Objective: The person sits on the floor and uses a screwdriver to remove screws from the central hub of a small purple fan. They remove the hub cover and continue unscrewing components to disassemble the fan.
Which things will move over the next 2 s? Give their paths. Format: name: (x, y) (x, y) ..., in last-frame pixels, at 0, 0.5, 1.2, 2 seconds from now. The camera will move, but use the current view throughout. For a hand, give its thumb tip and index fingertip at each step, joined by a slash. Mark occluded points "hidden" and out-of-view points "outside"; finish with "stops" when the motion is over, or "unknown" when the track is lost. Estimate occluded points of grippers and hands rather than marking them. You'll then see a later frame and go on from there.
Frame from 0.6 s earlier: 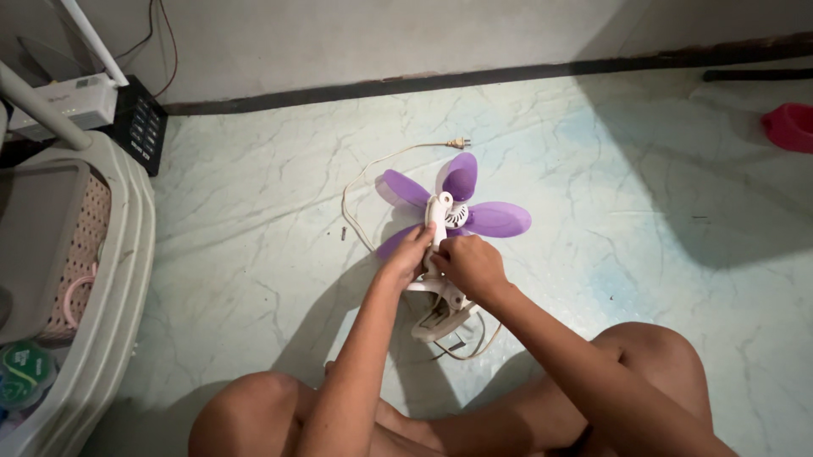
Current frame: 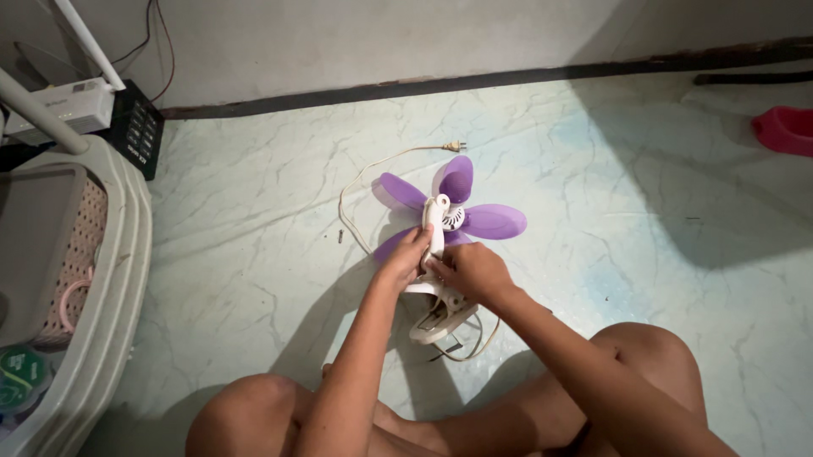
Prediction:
right hand: (433, 265)/(445, 265) (451, 269)/(449, 260) (458, 273)/(453, 267) (433, 231)/(435, 235)

